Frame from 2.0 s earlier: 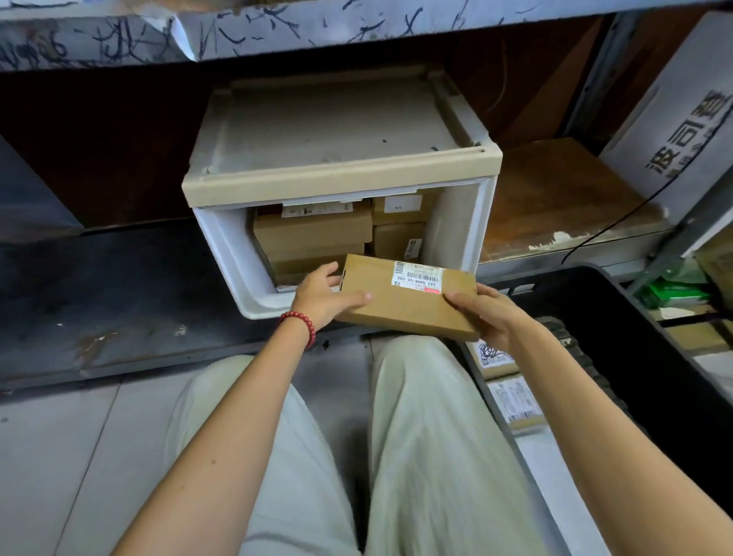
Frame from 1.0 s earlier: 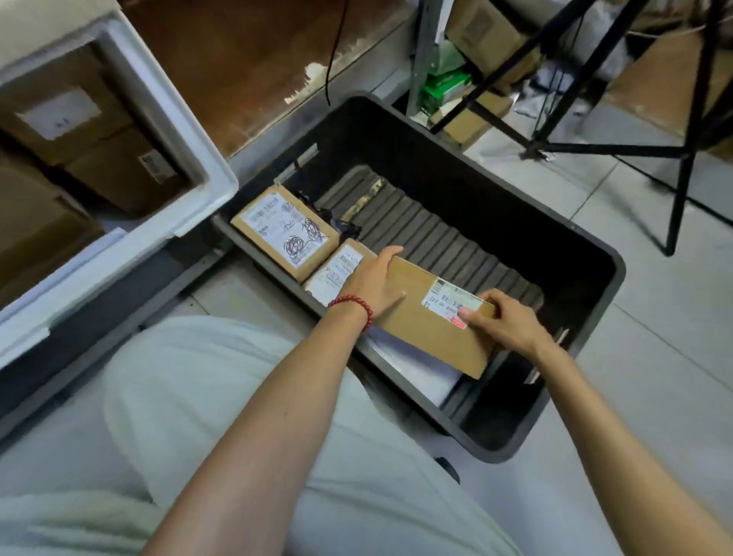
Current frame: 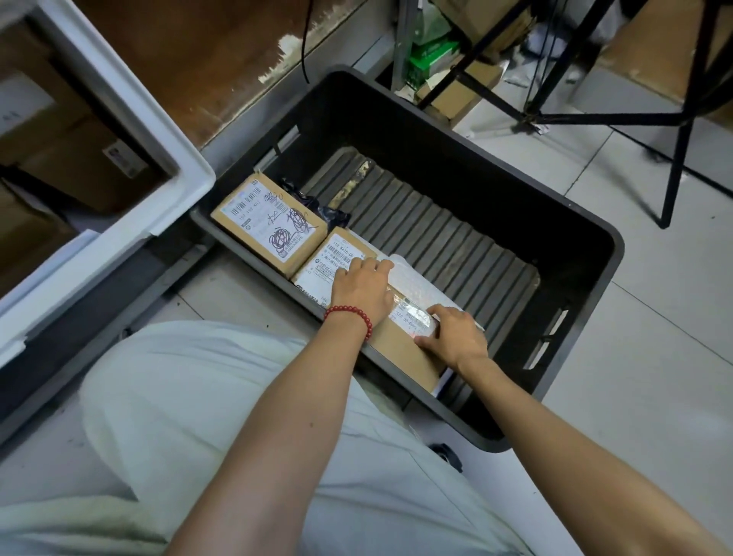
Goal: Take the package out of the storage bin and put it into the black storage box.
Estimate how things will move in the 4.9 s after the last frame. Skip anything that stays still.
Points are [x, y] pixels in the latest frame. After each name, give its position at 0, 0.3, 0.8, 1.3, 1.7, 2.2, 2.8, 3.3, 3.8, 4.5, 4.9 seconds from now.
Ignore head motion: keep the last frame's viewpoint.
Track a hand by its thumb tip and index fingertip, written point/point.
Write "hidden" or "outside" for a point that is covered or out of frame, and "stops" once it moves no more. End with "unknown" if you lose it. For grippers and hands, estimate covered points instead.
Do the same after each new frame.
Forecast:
white envelope mailer: [48, 269] [48, 269] [48, 269] [48, 269] [48, 269] [48, 269] [66, 273] [16, 263] [23, 329] [54, 268] [31, 275]
left hand: [389, 283]/[388, 255] [358, 242]/[350, 220] outside outside outside outside outside outside outside outside outside
right hand: [416, 336]/[430, 310] [389, 275]/[412, 249] [47, 220]/[85, 164] outside/[6, 272] [39, 271]/[51, 229] [50, 262]/[55, 227] [71, 235]/[75, 235] [38, 210]/[38, 215] [32, 249]/[47, 248] [93, 197]/[86, 209] [67, 186]/[105, 212]

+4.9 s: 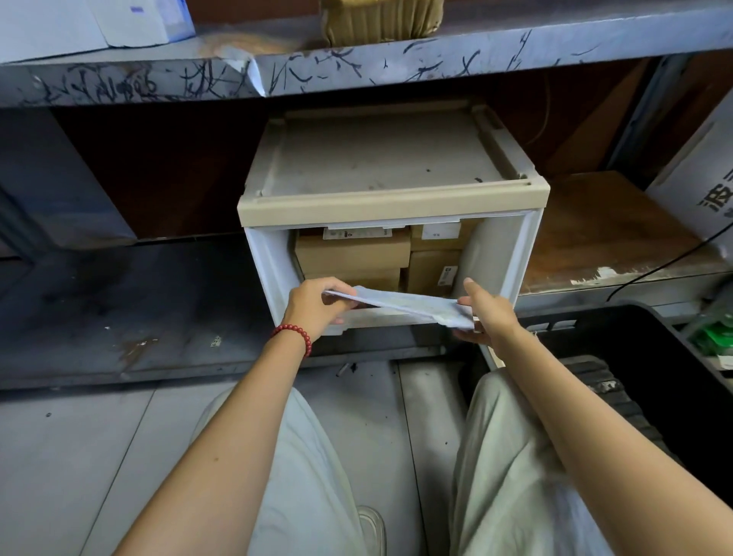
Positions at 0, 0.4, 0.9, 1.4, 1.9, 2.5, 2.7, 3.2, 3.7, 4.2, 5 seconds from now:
white envelope mailer: [401, 306] [411, 313] [646, 363] outside outside outside stops
left hand: [356, 304]/[357, 295] [367, 281]/[351, 280] [564, 304]/[563, 283] [657, 461]/[691, 459] [624, 489]/[657, 473] [595, 410]/[590, 380] [543, 350]/[534, 320] [360, 281]/[348, 262] [331, 302]/[317, 271] [325, 290]/[312, 249] [336, 278]/[312, 246]
right hand: [465, 281]/[459, 301] [470, 266]/[457, 298] [681, 346]/[724, 324] outside outside [662, 529]/[713, 525] [612, 421]/[652, 406] [420, 286]/[443, 262] [399, 299]/[418, 273] [387, 284]/[406, 252] [373, 268]/[417, 237]

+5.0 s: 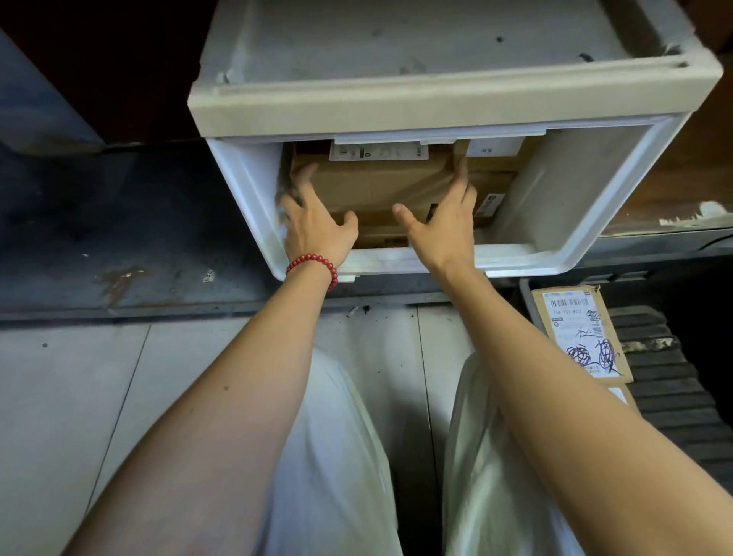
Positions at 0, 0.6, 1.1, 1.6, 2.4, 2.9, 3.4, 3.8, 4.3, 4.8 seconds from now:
brown box with clear tape and split label: [372, 179] [381, 194] [398, 216] [412, 237] [417, 253] [583, 271] outside outside [633, 552] [619, 543]
left hand: [347, 213]/[313, 165] [340, 191]/[299, 204] [357, 228]/[314, 219] [366, 232]/[303, 213] [384, 232]/[349, 236] [565, 254]/[516, 235] outside outside [683, 534]/[703, 476] [698, 491]/[704, 438]
right hand: [398, 202]/[465, 156] [456, 190]/[466, 219] [470, 238]/[470, 232] [472, 304]/[483, 263] [508, 232]/[503, 245] [710, 305]/[689, 312] outside outside outside outside

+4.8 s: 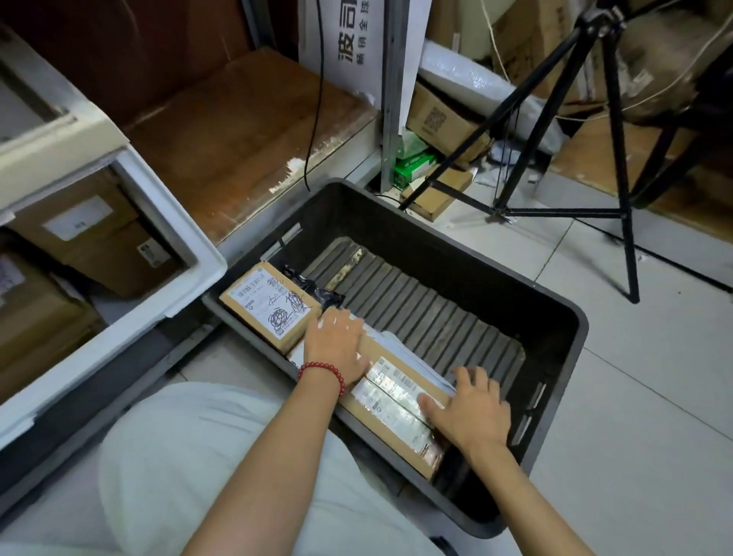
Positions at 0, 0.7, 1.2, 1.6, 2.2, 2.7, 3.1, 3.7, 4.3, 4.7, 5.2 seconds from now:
brown box with label and Chinese-character sticker: [40, 312] [40, 312] [40, 312] [40, 312] [29, 310] [20, 309] [13, 351] [27, 387] outside outside outside
left hand: [370, 347]/[360, 312] [2, 357]/outside outside outside outside outside outside outside outside outside outside
right hand: [420, 388]/[453, 363] [87, 330]/[107, 276] [26, 350]/[36, 295] [30, 347]/[38, 295] [10, 311]/[70, 275] [28, 321]/[72, 282] [27, 342]/[60, 309] [96, 415]/[93, 355] outside/[67, 356] [10, 318]/[80, 325] [82, 320]/[84, 329]

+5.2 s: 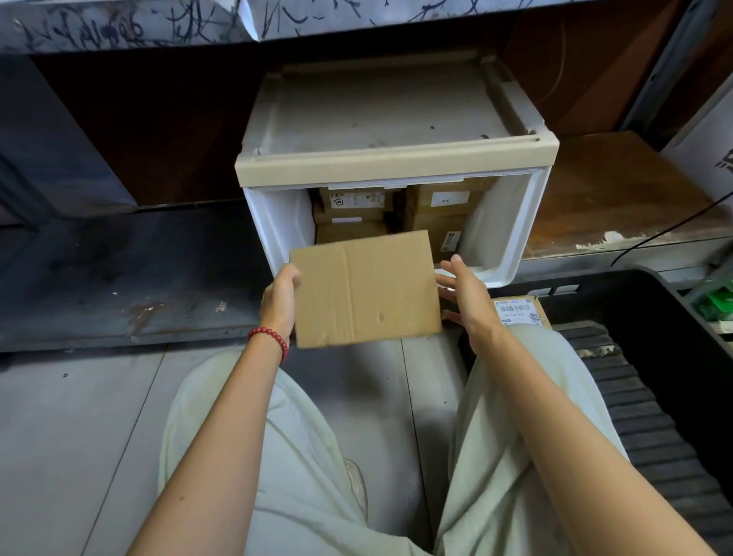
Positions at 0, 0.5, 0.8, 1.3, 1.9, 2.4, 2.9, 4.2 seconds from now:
brown box with label and Chinese-character sticker: [365, 289] [391, 274] [510, 255] outside outside outside outside outside
left hand: [305, 272]/[308, 287] [341, 255]/[337, 264] [462, 251]/[427, 240] [699, 354]/[649, 306] [721, 478]/[715, 425] [707, 523]/[715, 474] [633, 376]/[624, 337] [345, 253]/[330, 254]
right hand: [454, 258]/[435, 264] [453, 248]/[447, 249] [571, 245]/[577, 247] outside outside outside [688, 407]/[726, 410] [383, 255]/[399, 241]

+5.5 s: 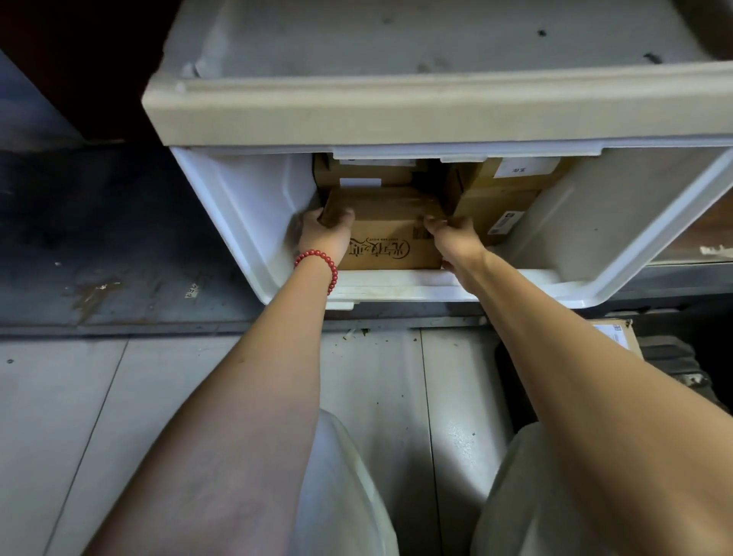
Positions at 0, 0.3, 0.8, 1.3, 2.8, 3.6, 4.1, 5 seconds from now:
brown box with black logo and blue-marked label: [383, 229] [390, 229] [412, 276] [434, 317] [405, 336] [638, 317] outside outside
left hand: [349, 205]/[336, 212] [355, 207]/[330, 206] [377, 251]/[311, 220] [397, 378]/[340, 305] [277, 319]/[302, 339] [584, 348]/[523, 274] outside outside
right hand: [426, 215]/[441, 218] [440, 221]/[459, 220] [493, 282]/[491, 283] [478, 365]/[505, 326] [512, 320]/[499, 296] outside outside outside

